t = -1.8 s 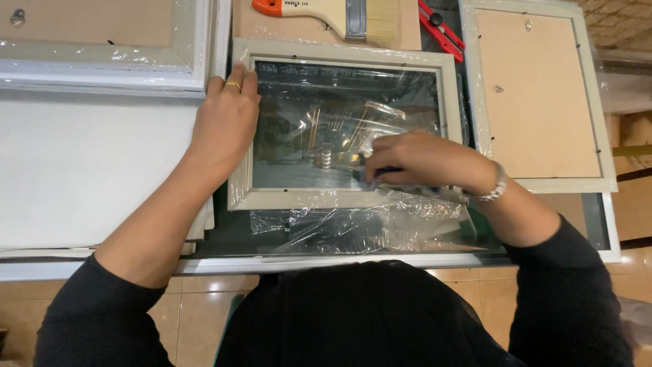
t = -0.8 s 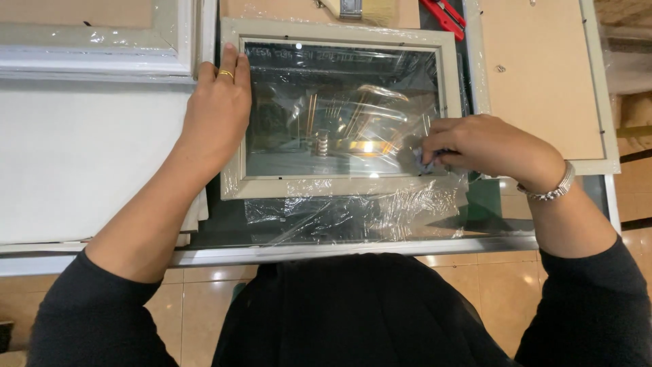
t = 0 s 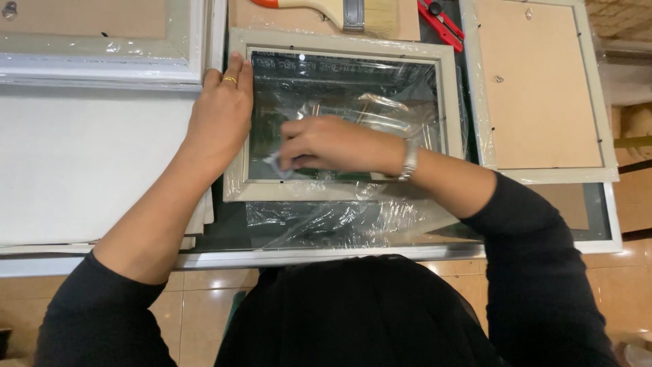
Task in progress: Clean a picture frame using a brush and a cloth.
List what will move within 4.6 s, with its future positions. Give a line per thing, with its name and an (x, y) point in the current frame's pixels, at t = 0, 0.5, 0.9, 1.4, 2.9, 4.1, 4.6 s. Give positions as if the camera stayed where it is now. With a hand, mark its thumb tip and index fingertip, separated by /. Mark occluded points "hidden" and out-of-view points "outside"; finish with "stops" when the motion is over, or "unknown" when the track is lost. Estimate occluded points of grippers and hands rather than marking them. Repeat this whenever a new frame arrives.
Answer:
small blue-grey cloth: (280, 164) (403, 152) (271, 142) (387, 139) (389, 122) (369, 110) (289, 101)
left hand: (238, 96)/(244, 61) (237, 96)/(243, 60) (241, 100)/(244, 66) (237, 98)/(244, 63) (231, 104)/(242, 71) (235, 104)/(245, 74) (260, 110)/(248, 75)
right hand: (295, 165)/(289, 167) (415, 156)/(407, 157) (288, 143)/(272, 143) (394, 143)/(388, 145) (407, 117)/(397, 118) (388, 107)/(376, 109) (307, 102)/(295, 105)

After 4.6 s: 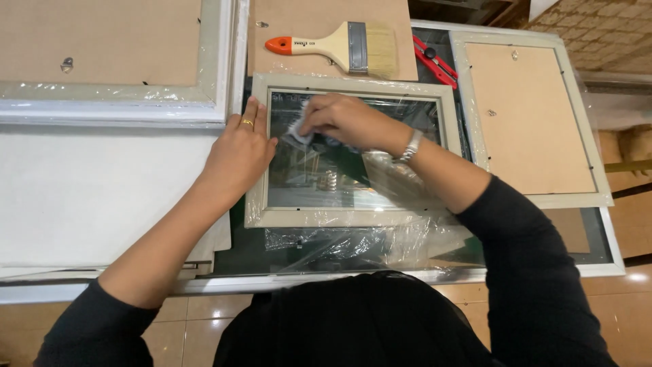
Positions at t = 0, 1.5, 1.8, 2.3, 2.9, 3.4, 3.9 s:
small blue-grey cloth: (301, 131) (432, 136) (383, 135) (308, 129) (372, 124) (309, 122) (437, 125)
right hand: (318, 132)/(307, 135) (433, 129)/(421, 133) (387, 128)/(378, 128) (306, 118)/(297, 115) (371, 118)/(363, 116) (297, 105)/(291, 101) (434, 113)/(429, 103)

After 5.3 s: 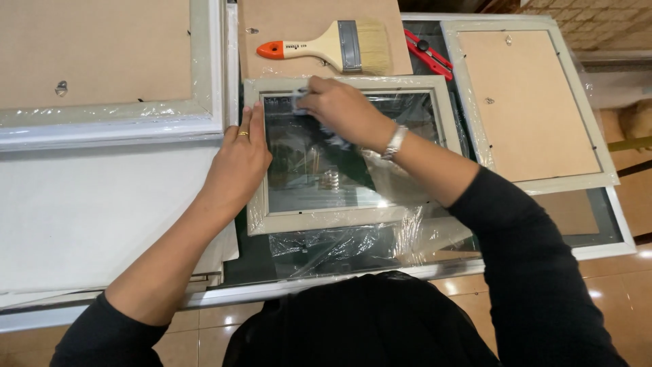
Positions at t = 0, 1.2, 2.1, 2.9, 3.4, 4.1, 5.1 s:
small blue-grey cloth: (311, 112) (341, 134) (278, 152) (314, 164) (348, 171) (290, 183) (346, 196)
left hand: (261, 149)/(257, 106) (258, 146)/(258, 106) (247, 146)/(255, 103) (243, 147)/(256, 101) stops
right hand: (310, 112)/(304, 107) (354, 136)/(348, 134) (286, 154)/(282, 152) (329, 163)/(324, 164) (362, 172)/(351, 174) (304, 182)/(298, 183) (362, 195)/(350, 195)

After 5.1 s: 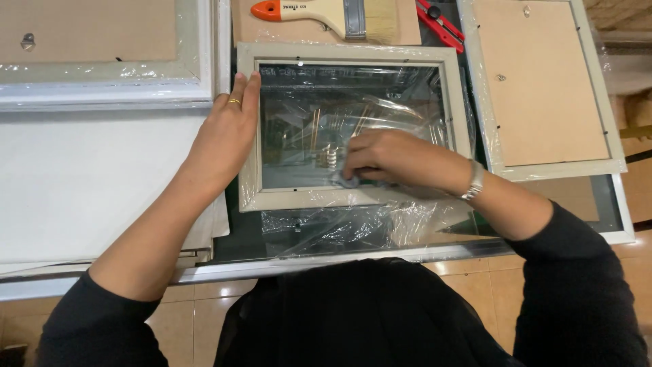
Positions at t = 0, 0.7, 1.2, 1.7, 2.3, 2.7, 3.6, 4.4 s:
small blue-grey cloth: (348, 177) (377, 175) (438, 153) (428, 97) (398, 145) (393, 94) (360, 93) (312, 90)
left hand: (237, 119)/(256, 74) (238, 120)/(258, 74) (245, 120)/(257, 74) (248, 117)/(254, 84) stops
right hand: (365, 176)/(353, 176) (392, 175)/(381, 177) (438, 148)/(425, 147) (423, 84)/(412, 74) (390, 132)/(383, 130) (383, 79)/(376, 72) (351, 75)/(345, 69) (302, 70)/(291, 66)

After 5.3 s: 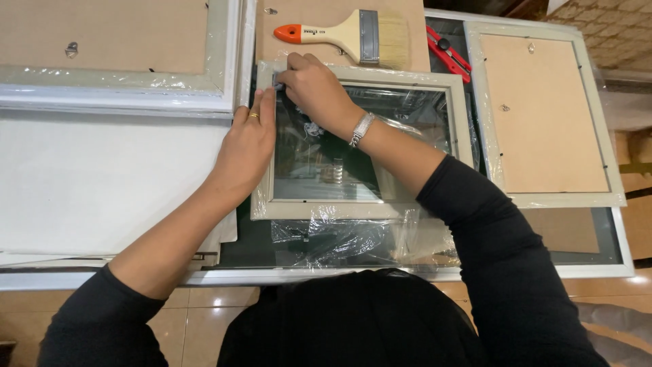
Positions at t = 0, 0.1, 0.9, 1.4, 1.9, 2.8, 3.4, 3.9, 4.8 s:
small blue-grey cloth: (304, 114) (304, 114) (291, 205) (329, 188) (329, 113) (304, 133) (293, 116) (288, 170) (337, 185)
left hand: (265, 130)/(268, 87) (264, 129)/(266, 86) (267, 126)/(279, 108) (312, 204)/(315, 186) (315, 103)/(327, 95) (315, 121)/(310, 129) (292, 118)/(297, 101) (284, 189)/(298, 178) (315, 200)/(334, 205)
right hand: (289, 87)/(281, 83) (291, 91)/(278, 83) (303, 204)/(275, 190) (448, 101)/(443, 84) (440, 122)/(438, 106) (432, 123)/(432, 105) stops

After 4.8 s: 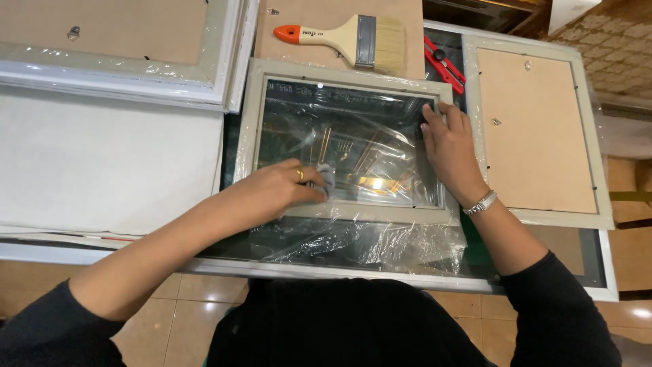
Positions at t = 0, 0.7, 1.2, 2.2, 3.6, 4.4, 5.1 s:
small blue-grey cloth: (323, 181) (360, 141) (382, 105) (420, 115) (421, 193) (260, 168) (429, 180)
left hand: (301, 195)/(319, 201) (347, 147)/(361, 152) (383, 102)/(388, 105) (419, 111)/(421, 119) (418, 183)/(427, 194) (236, 171)/(257, 177) (434, 176)/(435, 186)
right hand: (422, 124)/(423, 107) (426, 123)/(425, 105) (444, 125)/(441, 96) (452, 129)/(449, 95) (448, 123)/(453, 97) (445, 123)/(444, 99) (448, 123)/(447, 101)

